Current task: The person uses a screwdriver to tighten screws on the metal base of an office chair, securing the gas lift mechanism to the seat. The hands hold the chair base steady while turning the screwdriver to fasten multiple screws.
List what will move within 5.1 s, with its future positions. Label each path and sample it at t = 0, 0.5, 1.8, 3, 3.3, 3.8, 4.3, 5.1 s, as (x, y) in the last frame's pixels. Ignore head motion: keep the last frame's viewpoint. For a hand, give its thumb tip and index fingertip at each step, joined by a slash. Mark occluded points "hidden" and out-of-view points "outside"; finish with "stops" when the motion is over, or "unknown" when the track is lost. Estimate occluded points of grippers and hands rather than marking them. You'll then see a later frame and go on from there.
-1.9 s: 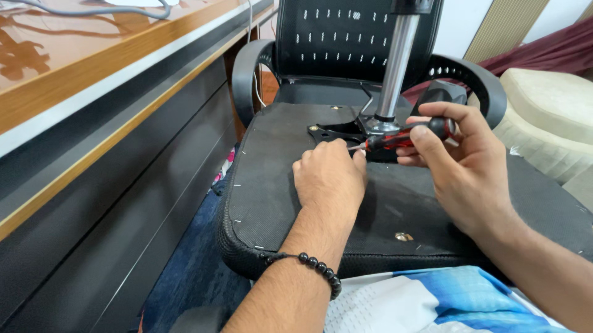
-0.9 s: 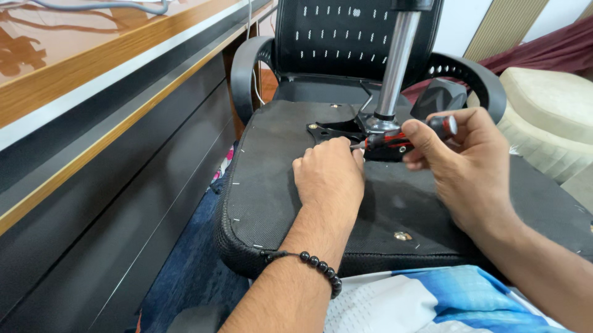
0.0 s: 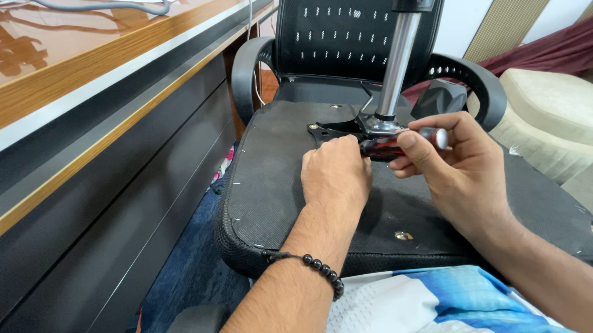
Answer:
left hand: (364, 153)/(353, 165) (368, 144)/(367, 147) (367, 148)/(356, 156) (362, 151)/(354, 154) (367, 159)/(355, 163) (368, 157)/(357, 160) (361, 162)/(352, 159) (367, 160)/(353, 158)
right hand: (409, 138)/(410, 126) (424, 120)/(427, 121) (422, 131)/(413, 121) (422, 143)/(406, 124) (404, 161)/(398, 134) (402, 167)/(405, 132) (400, 175)/(393, 137) (395, 167)/(400, 145)

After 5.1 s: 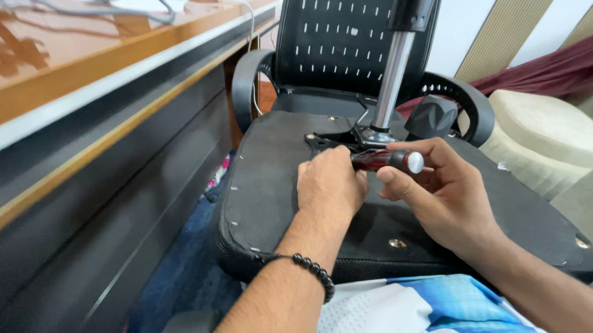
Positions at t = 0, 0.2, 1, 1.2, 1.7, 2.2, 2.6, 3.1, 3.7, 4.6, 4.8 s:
red and black screwdriver: (376, 160) (384, 153) stops
right hand: (389, 177)/(394, 156) (399, 149)/(411, 153) (411, 158)/(419, 124) (410, 163)/(415, 126) (411, 150)/(423, 134) (419, 154)/(421, 126) (418, 149)/(425, 129) (421, 159)/(421, 130) (426, 148)/(422, 129) (418, 151)/(415, 124) (417, 150)/(415, 128)

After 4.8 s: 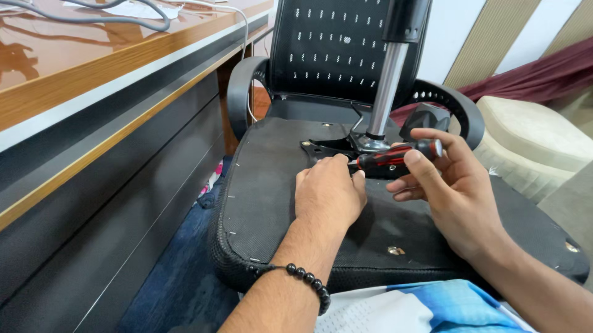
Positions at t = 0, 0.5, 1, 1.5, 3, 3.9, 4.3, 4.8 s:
red and black screwdriver: (384, 158) (384, 159) (384, 158) (385, 158) (402, 152) hidden hidden hidden
left hand: (362, 175)/(347, 174) (361, 173)/(346, 171) (362, 174)/(347, 171) (361, 173)/(346, 173) (362, 166)/(344, 174) (348, 163)/(315, 153) stops
right hand: (415, 158)/(413, 136) (412, 163)/(414, 137) (416, 164)/(421, 136) (411, 158)/(421, 140) (422, 149)/(418, 139) (491, 92)/(464, 97) (479, 96)/(453, 101) (477, 89)/(452, 95)

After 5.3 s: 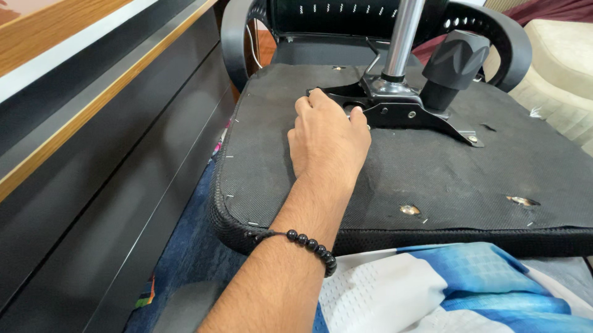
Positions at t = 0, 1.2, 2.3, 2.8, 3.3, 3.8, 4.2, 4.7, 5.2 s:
red and black screwdriver: hidden (462, 42) (391, 94) (393, 107) (392, 97) (400, 95) (397, 89) (391, 119) (448, 105)
left hand: (356, 110)/(318, 102) (357, 127)/(326, 110) (356, 115)/(347, 127) (355, 122)/(347, 133) (355, 120)/(348, 125) (360, 121)/(346, 122) (361, 123)/(344, 123) (367, 135)/(346, 131) (372, 135)/(344, 128)
right hand: outside/(501, 13) (532, 14)/(508, 23) (391, 111)/(408, 71) (390, 115)/(409, 93) (410, 93)/(431, 78) (425, 81)/(433, 52) (429, 79)/(445, 47) (385, 126)/(382, 109) (477, 62)/(473, 75)

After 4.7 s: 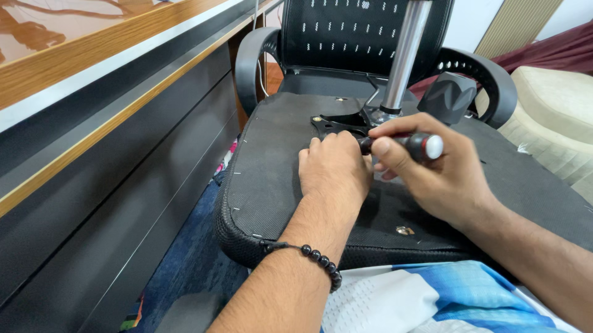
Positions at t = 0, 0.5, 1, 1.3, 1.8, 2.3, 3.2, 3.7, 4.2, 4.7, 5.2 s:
red and black screwdriver: (389, 145) (439, 135) (435, 152) (476, 135) (401, 127) (354, 82) (381, 97) (381, 101) (390, 100) (551, 102) (513, 110)
left hand: (367, 160)/(347, 156) (372, 160)/(346, 153) (372, 162)/(345, 155) (317, 140)/(310, 120) (311, 140)/(318, 131) (335, 148)/(332, 142) (335, 150)/(331, 150) (337, 149)/(332, 150) (347, 146)/(343, 149) (421, 168)/(413, 162) (398, 164)/(385, 164)
right hand: (383, 151)/(381, 137) (462, 101)/(459, 111) (442, 136)/(454, 134) (528, 105)/(521, 116) (434, 84)/(422, 96) (360, 108)/(364, 69) (363, 114)/(369, 107) (364, 116)/(364, 102) (369, 112)/(365, 106) (527, 93)/(545, 88) (491, 110)/(493, 100)

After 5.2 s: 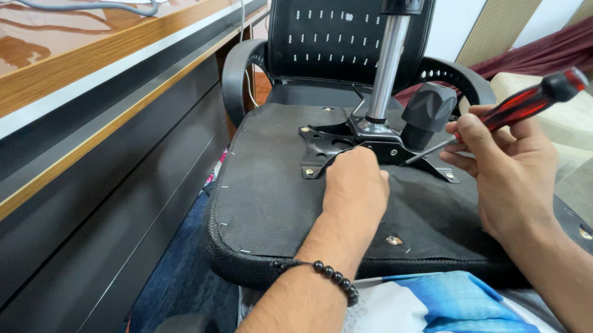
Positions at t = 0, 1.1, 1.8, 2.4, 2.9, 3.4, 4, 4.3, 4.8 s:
red and black screwdriver: (491, 120) (460, 157) (461, 162) (456, 165) (459, 169) (451, 173) (447, 179) (446, 179) (438, 190)
left hand: (385, 173)/(373, 174) (377, 171)/(374, 164) (392, 176)/(374, 174) (383, 174)/(373, 170) (376, 174)/(370, 171) (367, 163)/(369, 166) (369, 170)/(368, 173) stops
right hand: (470, 121)/(472, 111) (438, 156)/(438, 146) (442, 161)/(440, 150) (436, 164)/(434, 153) (439, 170)/(437, 160) (429, 179)/(427, 166) (433, 190)/(427, 177) (432, 191)/(427, 175) (425, 209)/(416, 193)

